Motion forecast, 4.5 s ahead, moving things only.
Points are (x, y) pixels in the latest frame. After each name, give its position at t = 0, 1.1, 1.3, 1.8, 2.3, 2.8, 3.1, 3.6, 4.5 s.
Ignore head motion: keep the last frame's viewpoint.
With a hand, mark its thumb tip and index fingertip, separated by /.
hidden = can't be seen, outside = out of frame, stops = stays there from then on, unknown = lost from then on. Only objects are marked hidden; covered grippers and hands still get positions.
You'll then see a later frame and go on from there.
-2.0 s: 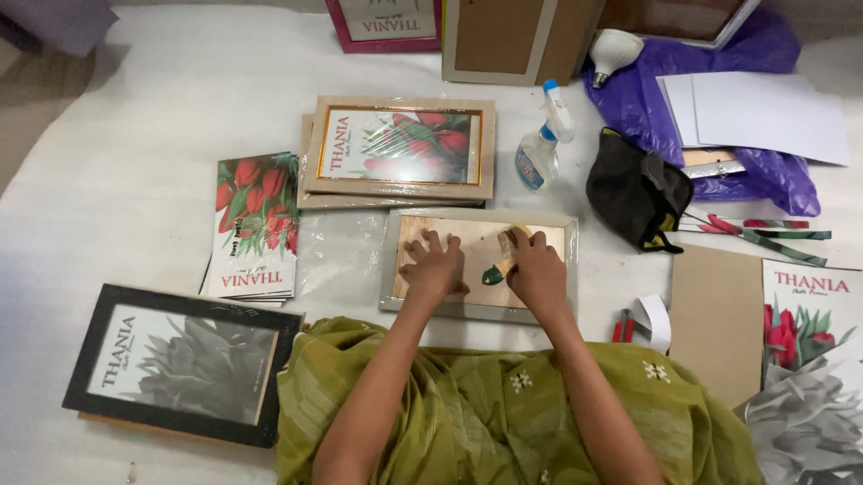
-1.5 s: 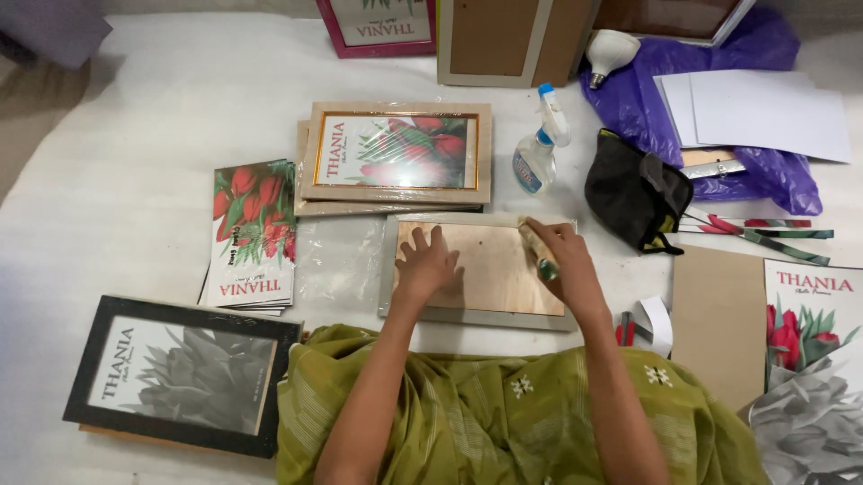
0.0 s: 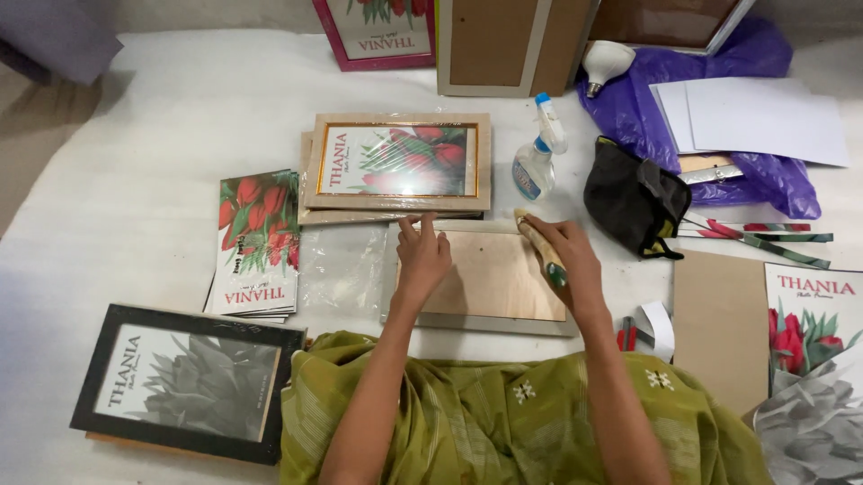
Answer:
wooden paintbrush with green-tipped handle: (542, 247) (485, 275) (514, 252) (496, 270) (500, 265) (541, 235) (490, 271) (527, 239) (498, 276)
right hand: (529, 248)/(527, 217) (483, 299)/(482, 285) (497, 254)/(501, 249) (480, 283)/(497, 286) (479, 278)/(496, 277) (516, 244)/(521, 222) (481, 285)/(487, 278) (501, 246)/(504, 233) (493, 290)/(503, 285)

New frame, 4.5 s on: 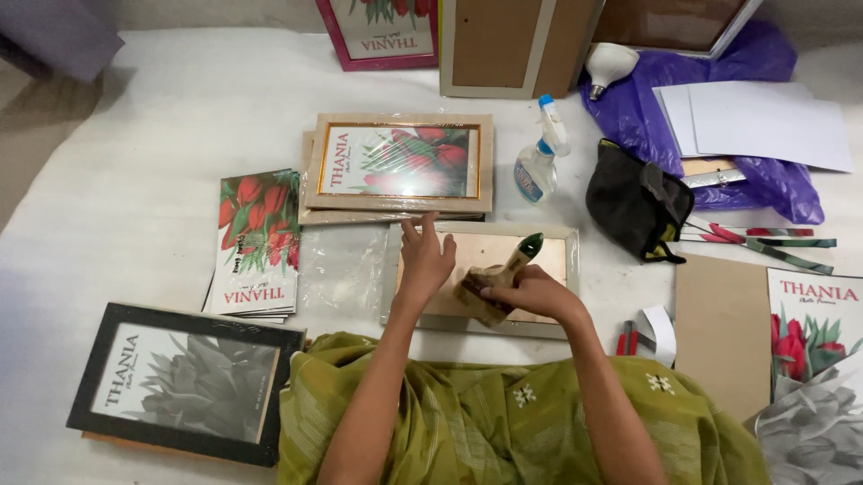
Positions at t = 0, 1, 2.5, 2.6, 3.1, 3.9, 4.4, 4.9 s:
wooden paintbrush with green-tipped handle: (500, 279) (555, 240) (542, 241) (520, 261) (549, 241) (533, 249) (513, 256) (493, 285)
left hand: (450, 239)/(438, 214) (453, 238)/(442, 213) (460, 253)/(448, 253) (462, 257)/(448, 255) (468, 273)/(448, 259) (460, 271)/(446, 262) (441, 275)/(446, 254) (444, 275)/(445, 254)
right hand: (495, 293)/(506, 288) (523, 240)/(537, 252) (524, 247)/(519, 223) (513, 272)/(502, 248) (526, 250)/(533, 240) (526, 257)/(514, 232) (502, 272)/(515, 269) (492, 297)/(505, 298)

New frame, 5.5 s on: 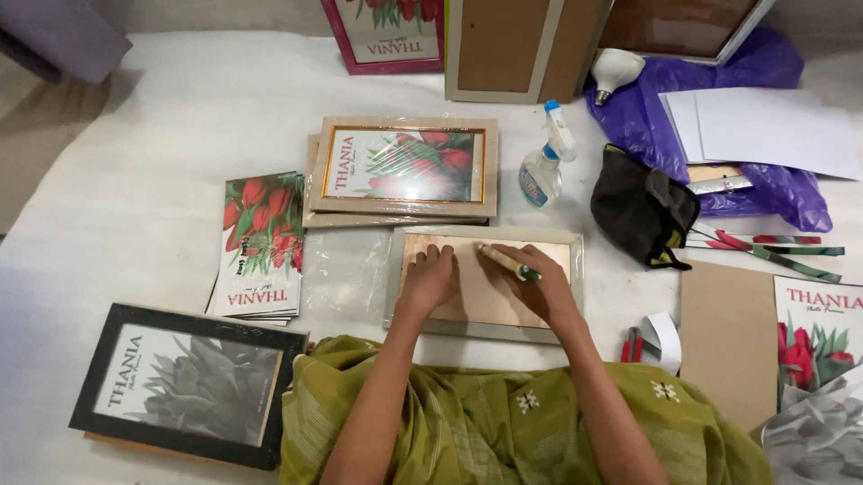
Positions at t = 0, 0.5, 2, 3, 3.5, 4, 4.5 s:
wooden paintbrush with green-tipped handle: (506, 261) (528, 251) (505, 263) (531, 253) (499, 274) (498, 283) (529, 252)
right hand: (500, 267)/(493, 244) (511, 252)/(505, 230) (507, 273)/(492, 246) (517, 265)/(520, 256) (501, 291)/(503, 283) (500, 298)/(513, 297) (511, 268)/(522, 266)

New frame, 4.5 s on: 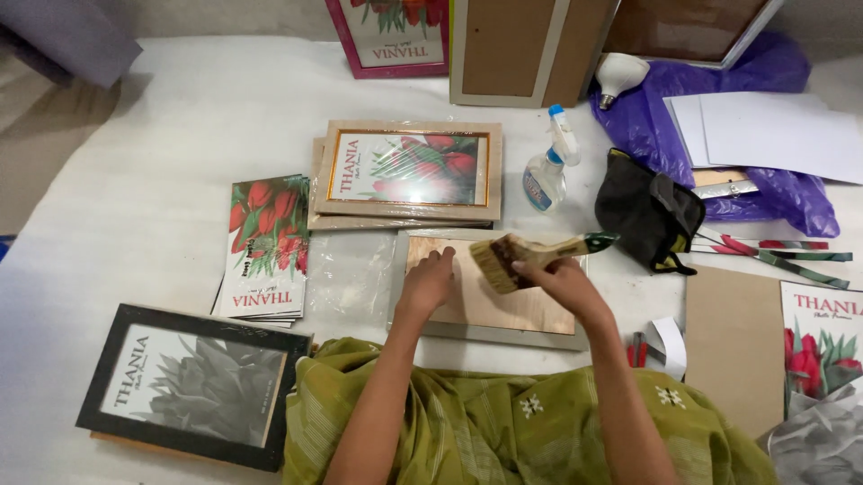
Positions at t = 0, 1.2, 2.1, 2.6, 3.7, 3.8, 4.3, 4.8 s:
wooden paintbrush with green-tipped handle: (533, 255) (528, 258) (498, 284) (512, 276) (574, 247) (564, 255) (588, 237) (530, 249)
right hand: (515, 271)/(526, 269) (523, 269)/(519, 248) (500, 292)/(510, 297) (510, 289)/(520, 293) (554, 253)/(546, 230) (556, 273)/(552, 250) (563, 250)/(580, 266) (516, 259)/(527, 273)

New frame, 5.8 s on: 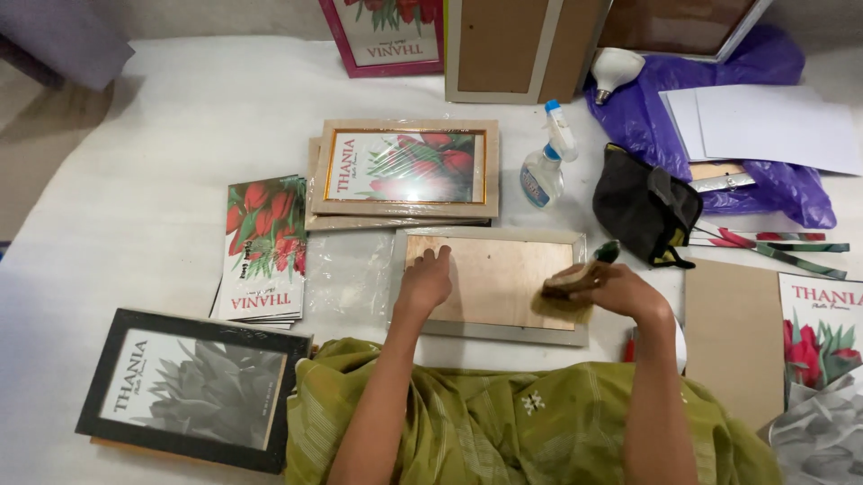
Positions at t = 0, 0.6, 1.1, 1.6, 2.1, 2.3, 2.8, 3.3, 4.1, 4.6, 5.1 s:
wooden paintbrush with green-tipped handle: (574, 283) (525, 282) (496, 309) (472, 297) (475, 253) (445, 310) (464, 234) (460, 250) (469, 310) (562, 254) (554, 251)
left hand: (438, 272)/(444, 253) (437, 271)/(443, 252) (440, 262)/(442, 240) (433, 223)/(433, 207) (427, 217)/(421, 205) (417, 213)/(412, 200) (407, 205)/(402, 194) (403, 210)/(404, 196) (424, 216)/(423, 205) (446, 227)/(442, 219) (462, 242)/(459, 236)
right hand: (583, 302)/(583, 283) (526, 296)/(546, 300) (502, 319)/(508, 311) (481, 308)/(475, 297) (481, 270)/(464, 234) (462, 313)/(447, 302) (450, 248)/(458, 242) (453, 260)/(466, 263) (460, 324)/(456, 293) (539, 269)/(539, 238) (531, 256)/(530, 240)

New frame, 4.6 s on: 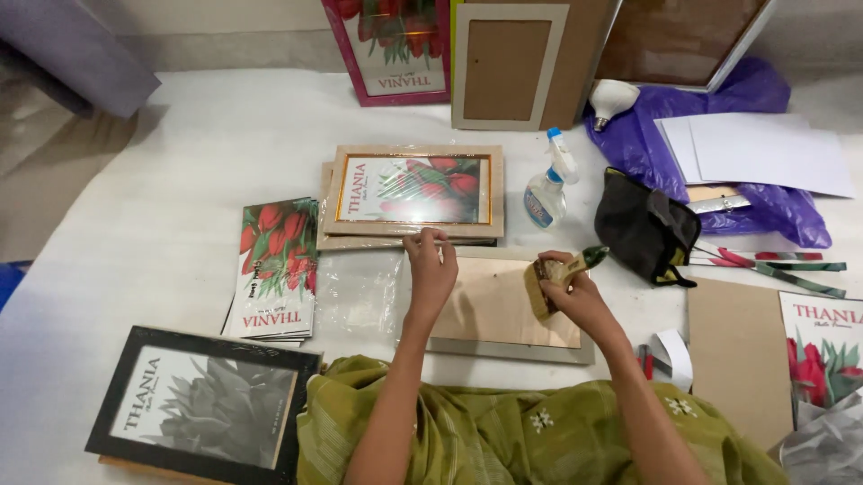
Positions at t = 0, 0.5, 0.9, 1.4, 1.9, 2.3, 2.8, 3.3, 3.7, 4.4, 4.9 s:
wooden paintbrush with green-tipped handle: (561, 273) (554, 270) (578, 260) (502, 317) (553, 296) (566, 259) (552, 298) (552, 297) (563, 262) (468, 317) (520, 266)
left hand: (449, 247)/(446, 239) (465, 262)/(462, 255) (450, 279)/(439, 274) (475, 318)/(471, 294) (473, 323)/(473, 293) (479, 323)/(471, 308) (484, 321)/(472, 310) (481, 322)/(472, 304) (477, 305)/(470, 295) (449, 230)/(451, 214) (421, 250)/(463, 278)
right hand: (539, 288)/(539, 258) (531, 275)/(530, 260) (559, 272)/(553, 242) (501, 333)/(496, 324) (538, 309)/(540, 297) (548, 270)/(543, 253) (543, 311)/(547, 298) (543, 307)/(560, 299) (549, 277)/(532, 254) (468, 323)/(472, 316) (514, 275)/(505, 243)

